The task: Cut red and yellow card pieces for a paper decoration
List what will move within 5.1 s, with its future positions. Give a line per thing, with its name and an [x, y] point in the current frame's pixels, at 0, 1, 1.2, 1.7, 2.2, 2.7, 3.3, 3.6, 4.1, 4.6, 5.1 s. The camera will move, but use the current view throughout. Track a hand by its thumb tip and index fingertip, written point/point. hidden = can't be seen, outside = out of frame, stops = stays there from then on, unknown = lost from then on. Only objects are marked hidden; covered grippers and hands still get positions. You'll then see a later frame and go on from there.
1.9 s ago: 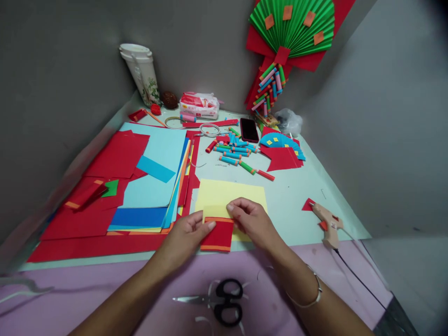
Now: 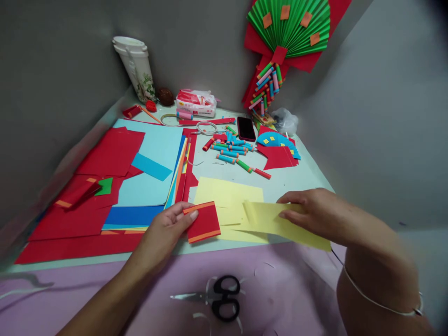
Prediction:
red card with orange stripes: [204, 222] [194, 236] [192, 235] [198, 221] [203, 222] [206, 222] [205, 218] [209, 223] [210, 224] [212, 227] [218, 219]
long yellow card strip: [283, 224] [246, 233] [244, 234] [260, 221] [253, 232] [248, 235] [247, 232] [247, 233] [248, 234] [241, 232] [246, 235]
left hand: [202, 211]/[200, 212] [206, 213]/[206, 209] [204, 212]/[204, 207] [195, 205]/[194, 202] [196, 206]/[195, 204] [199, 207]/[198, 204] [196, 207]/[192, 208] [200, 211]/[193, 214] [204, 211]/[198, 211] [205, 216]/[201, 217] [213, 225]/[210, 217]
right hand: [287, 209]/[279, 206] [261, 219]/[263, 226] [258, 220]/[260, 226] [275, 211]/[272, 216] [265, 219]/[264, 226] [259, 221]/[258, 228] [259, 221]/[259, 227] [259, 221]/[259, 227] [259, 221]/[259, 227] [249, 219]/[245, 215] [229, 213]/[232, 219]

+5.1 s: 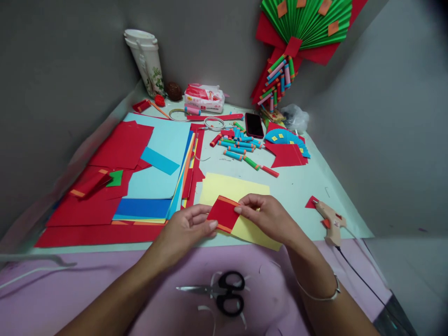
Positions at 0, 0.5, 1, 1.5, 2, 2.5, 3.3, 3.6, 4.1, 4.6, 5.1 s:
black-handled scissors: [218, 291] [218, 291] [218, 291] [218, 291] [218, 291] [214, 293] [240, 276] [236, 274] [225, 264] [224, 259] [224, 256]
red card with orange stripes: [225, 214] [227, 213] [226, 213] [218, 229] [215, 226] [206, 213] [202, 209] [203, 210] stops
long yellow card strip: [252, 231] [254, 232] [254, 232] [244, 238] [241, 234] [234, 211] [231, 204] [231, 205] [234, 206] stops
left hand: [219, 220]/[216, 212] [222, 219]/[217, 216] [221, 218]/[216, 218] [222, 219]/[229, 218] [219, 218]/[227, 215] [207, 203]/[212, 203] [205, 199]/[208, 195] [208, 201]/[209, 196] [206, 199]/[211, 196] stops
right hand: [236, 209]/[238, 215] [238, 208]/[240, 213] [238, 208]/[240, 213] [228, 219]/[229, 224] [225, 215]/[225, 219] [224, 307]/[227, 305] [240, 301]/[234, 276] [231, 291]/[228, 267] [220, 284]/[219, 260] [218, 275]/[218, 254] [218, 273]/[218, 253]

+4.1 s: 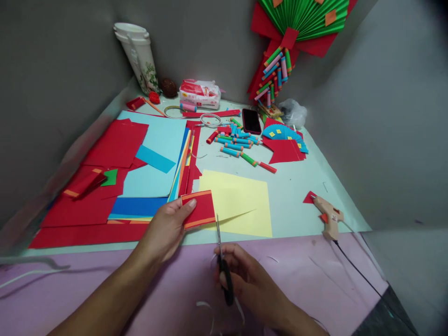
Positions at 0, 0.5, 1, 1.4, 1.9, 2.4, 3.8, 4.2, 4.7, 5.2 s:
black-handled scissors: [222, 261] [221, 256] [221, 253] [220, 252] [220, 250] [219, 248] [220, 243] [220, 240] stops
red card with orange stripes: [199, 209] [200, 210] [200, 210] [200, 211] [200, 211] [200, 211] [202, 213] [204, 215] stops
long yellow card strip: [230, 203] [230, 205] [230, 206] [229, 206] [230, 206] [230, 206] [232, 208] [234, 209] [236, 208] [237, 210]
left hand: [202, 197]/[207, 194] [201, 198]/[207, 195] [203, 198]/[208, 196] [202, 199]/[208, 196] [202, 199]/[208, 196] [203, 200]/[207, 197] [204, 202]/[209, 197] [207, 203]/[210, 200] [209, 206]/[211, 201] [209, 208]/[212, 203]
right hand: [217, 280]/[215, 257] [215, 272]/[215, 252] [215, 270]/[215, 250] [214, 268]/[215, 250] [214, 268]/[214, 248] [212, 264]/[214, 246] [211, 258]/[215, 244] [212, 257]/[215, 240] [213, 255]/[216, 239] [214, 252]/[217, 239]

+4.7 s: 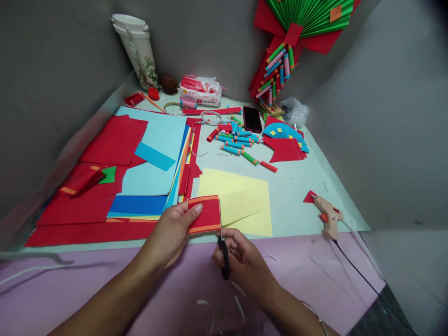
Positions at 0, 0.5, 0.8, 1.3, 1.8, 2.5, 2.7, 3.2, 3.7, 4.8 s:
black-handled scissors: [222, 238] [222, 236] [222, 236] [209, 285] [204, 286] stops
red card with orange stripes: [205, 215] [206, 216] [206, 216] [195, 204] [208, 220] [223, 204] [218, 198] [199, 192] [203, 194] [214, 204]
small yellow card piece: hidden hidden hidden [175, 197] [224, 223] [206, 203] [202, 195] [191, 198] stops
left hand: [210, 205]/[212, 200] [209, 207]/[213, 202] [210, 205]/[213, 202] [197, 194]/[200, 188] [213, 209]/[212, 195] [203, 199]/[197, 190] [203, 201]/[197, 192] [194, 194]/[188, 198] [197, 195]/[192, 202] [209, 205]/[206, 210]
right hand: [214, 254]/[216, 238] [215, 251]/[217, 238] [215, 250]/[218, 238] [220, 308]/[206, 293] [222, 233]/[227, 227] [233, 204]/[237, 208] [228, 198]/[231, 201] [236, 202]/[237, 191] [239, 207]/[245, 199] [243, 202]/[247, 199]

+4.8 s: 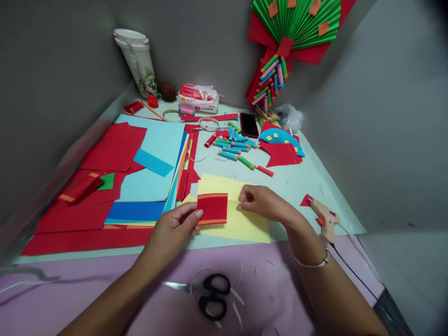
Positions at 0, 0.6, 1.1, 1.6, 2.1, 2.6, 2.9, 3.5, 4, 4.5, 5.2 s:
red card with orange stripes: [212, 209] [223, 215] [224, 219] [219, 215] [218, 227] [209, 217] [211, 216] [212, 217] [213, 219] [216, 227] [213, 230]
long yellow card strip: [238, 217] [246, 224] [244, 229] [243, 225] [241, 237] [228, 223] [228, 223] [224, 228] [226, 228] [228, 238] [234, 240]
left hand: [206, 210]/[204, 215] [211, 217]/[212, 220] [210, 216]/[211, 222] [210, 214]/[207, 221] [211, 219]/[219, 216] [207, 210]/[213, 206] [208, 210]/[213, 212] [212, 217]/[218, 212] [212, 217]/[217, 215] [217, 223]/[225, 215] [219, 223]/[227, 222]
right hand: [241, 207]/[245, 204] [246, 213]/[240, 218] [241, 218]/[234, 225] [237, 203]/[231, 211] [229, 210]/[229, 217] [213, 236]/[218, 200] [213, 232]/[218, 202] [208, 236]/[218, 203] [209, 233]/[218, 201] [218, 208]/[215, 213] [222, 213]/[218, 212]

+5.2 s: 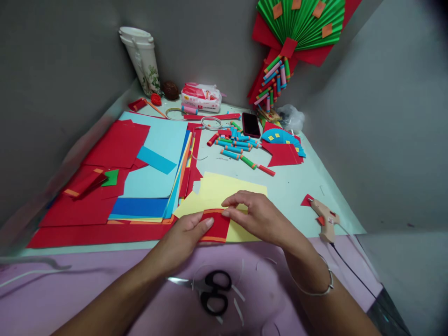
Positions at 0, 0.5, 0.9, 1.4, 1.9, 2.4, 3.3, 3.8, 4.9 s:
black-handled scissors: [204, 287] [204, 287] [204, 287] [204, 287] [204, 287] [204, 287] [212, 287] [227, 262] [225, 253]
red card with orange stripes: [216, 226] [215, 225] [211, 223] [210, 222] [210, 221] [209, 219] [195, 204] [197, 204] [200, 207]
long yellow card strip: [239, 232] [239, 232] [236, 229] [228, 230] [228, 230] [227, 229] [222, 200] [225, 195] [229, 200]
left hand: [222, 219]/[229, 218] [221, 218]/[228, 217] [216, 216]/[224, 210] [216, 216]/[222, 205] [214, 215]/[221, 208] [214, 213]/[221, 206] [200, 199]/[203, 191] [199, 197]/[203, 190] [201, 200]/[207, 194]
right hand: [224, 210]/[221, 209] [226, 211]/[223, 213] [218, 221]/[217, 203] [211, 245]/[209, 211] [208, 238]/[209, 212] [210, 236]/[211, 208] [230, 308]/[213, 282] [225, 285]/[222, 251] [221, 268]/[219, 244]

